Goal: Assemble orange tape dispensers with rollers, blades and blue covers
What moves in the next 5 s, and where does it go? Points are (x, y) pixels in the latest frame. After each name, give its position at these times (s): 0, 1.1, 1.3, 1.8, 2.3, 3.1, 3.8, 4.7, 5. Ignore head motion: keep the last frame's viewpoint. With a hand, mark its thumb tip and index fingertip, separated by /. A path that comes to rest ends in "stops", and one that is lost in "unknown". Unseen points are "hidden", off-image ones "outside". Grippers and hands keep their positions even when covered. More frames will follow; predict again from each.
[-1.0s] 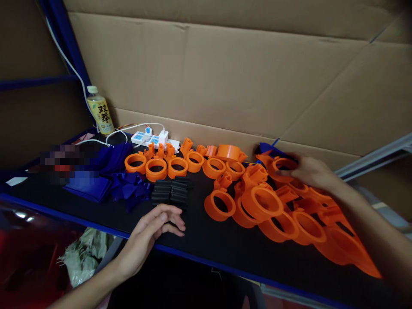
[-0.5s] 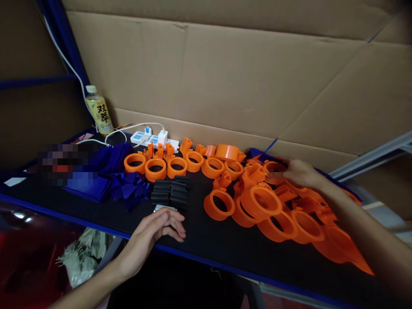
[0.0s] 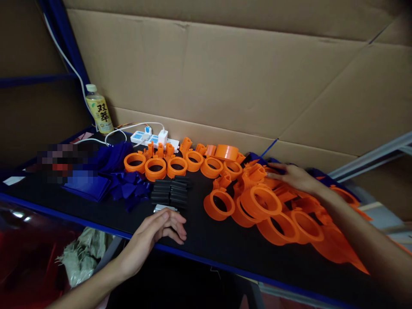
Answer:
orange dispenser body: hidden (269, 143) (271, 155) (149, 232) (150, 228) (158, 247) (147, 242) (158, 246) (160, 251)
serrated metal blade: hidden hidden hidden hidden hidden (182, 198) (155, 187) (162, 192) (166, 196)
black roller: hidden hidden hidden hidden hidden hidden hidden (175, 199) (165, 203)
left hand: (169, 210)/(186, 219) (174, 216)/(187, 224) (172, 219)/(187, 211) (144, 197)/(160, 192) (145, 193)/(155, 185) (166, 208)/(169, 204) (153, 198)/(161, 198) (162, 203)/(167, 200) (167, 206)/(171, 206)
right hand: (267, 171)/(268, 163) (284, 142)/(282, 138) (292, 154)/(292, 144) (183, 217)/(176, 216) (175, 215)/(171, 218) (193, 199)/(192, 198) (186, 202)/(183, 196) (190, 207)/(184, 198) (181, 207)/(172, 199)

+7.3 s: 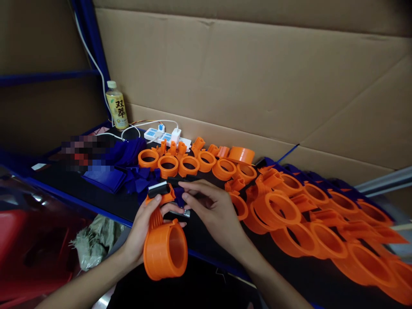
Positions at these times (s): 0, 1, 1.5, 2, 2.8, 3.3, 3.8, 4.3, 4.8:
orange dispenser body: (164, 239) (163, 252) (161, 261) (160, 263) (159, 259) (162, 251) (159, 251) (172, 238) (180, 242)
serrated metal blade: (157, 185) (167, 191) (170, 196) (170, 198) hidden hidden hidden hidden hidden
black roller: (158, 191) (166, 198) (169, 203) (169, 205) hidden hidden hidden hidden hidden
small blue side cap: (180, 196) (178, 205) (181, 209) (181, 212) (165, 201) (157, 200) (155, 203) (157, 208) (156, 210)
large blue cover: hidden hidden hidden hidden hidden hidden (133, 138) (177, 172) (186, 215)
left hand: (164, 195)/(169, 194) (170, 202)/(172, 206) (172, 207)/(175, 210) (179, 222)/(176, 209) (167, 207)/(169, 196) (167, 200)/(173, 195) (162, 202)/(171, 198) (162, 205)/(165, 189) (165, 208)/(168, 185)
right hand: (184, 194)/(178, 183) (187, 209)/(175, 195) (188, 217)/(180, 203) (185, 219)/(178, 208) (167, 211)/(152, 181) (132, 138)/(141, 137) (139, 129)/(140, 128) (180, 169)/(174, 163) (187, 228)/(180, 204)

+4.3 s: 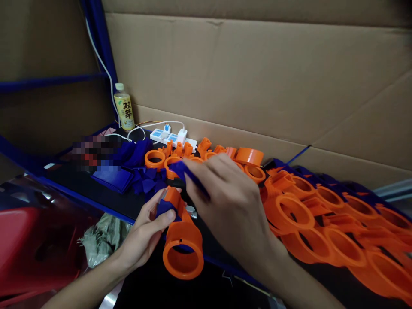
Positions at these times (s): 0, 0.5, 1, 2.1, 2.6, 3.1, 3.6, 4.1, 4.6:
orange dispenser body: (181, 240) (189, 245) (193, 246) (200, 244) (337, 158) (285, 164) (275, 166) (274, 167) hidden
serrated metal blade: hidden hidden (166, 208) (166, 204) (305, 105) hidden hidden hidden hidden
small blue side cap: (165, 209) (165, 211) (173, 229) (173, 222) (333, 108) hidden hidden hidden hidden
large blue cover: (187, 174) (196, 218) (206, 230) (201, 219) (369, 129) (283, 152) (275, 157) (274, 162) hidden
left hand: (170, 207)/(173, 190) (174, 210)/(176, 186) (189, 235)/(184, 194) (186, 221)/(180, 196) (188, 214)/(198, 200) (195, 219)/(208, 220) (197, 222)/(211, 228) stops
right hand: (190, 171)/(184, 165) (197, 231)/(189, 206) (197, 244)/(194, 210) (198, 275)/(207, 219) (328, 167)/(366, 119) (282, 166)/(286, 148) (279, 166)/(274, 155) (274, 165)/(268, 158) unknown

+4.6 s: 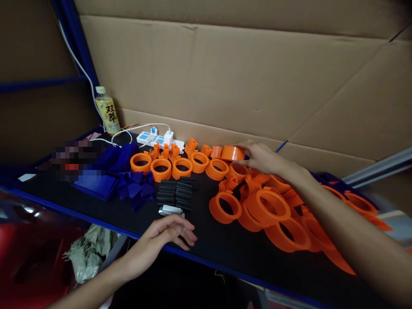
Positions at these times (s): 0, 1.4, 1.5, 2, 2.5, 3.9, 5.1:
orange dispenser body: hidden (176, 250) (163, 250) (144, 256) (146, 255) (145, 250) (144, 246)
left hand: (182, 224)/(195, 229) (159, 204)/(177, 201) (154, 200)/(175, 205) (144, 199)/(166, 213) (149, 200)/(169, 215) (146, 196)/(165, 209) (153, 196)/(162, 200)

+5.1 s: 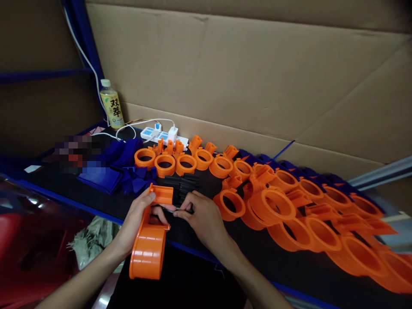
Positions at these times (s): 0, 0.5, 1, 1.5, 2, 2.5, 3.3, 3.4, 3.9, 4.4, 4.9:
orange dispenser body: (149, 239) (160, 248) (163, 252) (164, 249) (163, 249) (170, 244) (171, 252) (170, 250) (161, 248) (156, 251) (158, 250)
serrated metal blade: (177, 210) (181, 197) (178, 200) (175, 194) (174, 194) (170, 189) (169, 196) (167, 195) (158, 192) stops
black roller: hidden hidden hidden hidden hidden (198, 186) (171, 203) (168, 201) (158, 198) (162, 200) (161, 200)
left hand: (158, 191)/(167, 196) (171, 201)/(177, 202) (177, 206)/(180, 210) (173, 200)/(179, 201) (171, 199)/(178, 200) (169, 196)/(175, 195) (172, 205)/(175, 203) (170, 203)/(173, 204) (163, 199)/(163, 199) (162, 195)/(166, 208) (161, 194)/(165, 205)
right hand: (175, 211)/(184, 210) (191, 197)/(189, 200) (187, 202)/(186, 204) (190, 182)/(185, 179) (202, 177)/(195, 173) (197, 188)/(195, 179) (186, 218)/(184, 188) (184, 220)/(182, 186) (176, 222)/(179, 182) (159, 167)/(155, 166) (154, 158)/(154, 158)

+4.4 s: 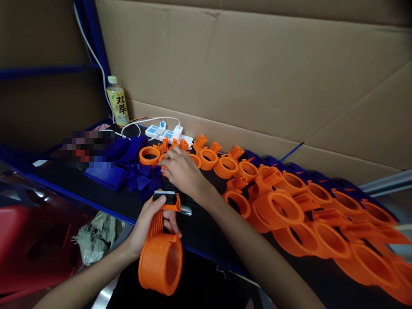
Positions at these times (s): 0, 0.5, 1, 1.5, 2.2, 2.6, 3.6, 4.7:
orange dispenser body: (161, 251) (162, 249) (168, 252) (171, 253) (169, 261) (169, 263) (164, 264) (170, 259)
serrated metal blade: (164, 192) (163, 192) (166, 193) (168, 194) (175, 199) (175, 202) (180, 203) (186, 204)
black roller: (167, 199) (166, 199) (170, 200) (172, 200) (175, 206) (176, 208) (179, 210) (183, 209)
small blue side cap: hidden (157, 163) (185, 192) (188, 199) (195, 212) (193, 220) (186, 218) (191, 223)
left hand: (167, 194)/(170, 207) (166, 193)/(170, 204) (168, 193)/(175, 204) (168, 193)/(177, 203) (183, 209)/(183, 205) (180, 204)/(183, 204) (176, 197)/(183, 205) (194, 231)/(190, 207)
right hand: (164, 166)/(160, 165) (160, 157)/(159, 156) (188, 207)/(185, 199) (197, 206)/(187, 185) (197, 216)/(187, 192) (199, 224)/(186, 198) (187, 227)/(187, 203) (193, 229)/(194, 210)

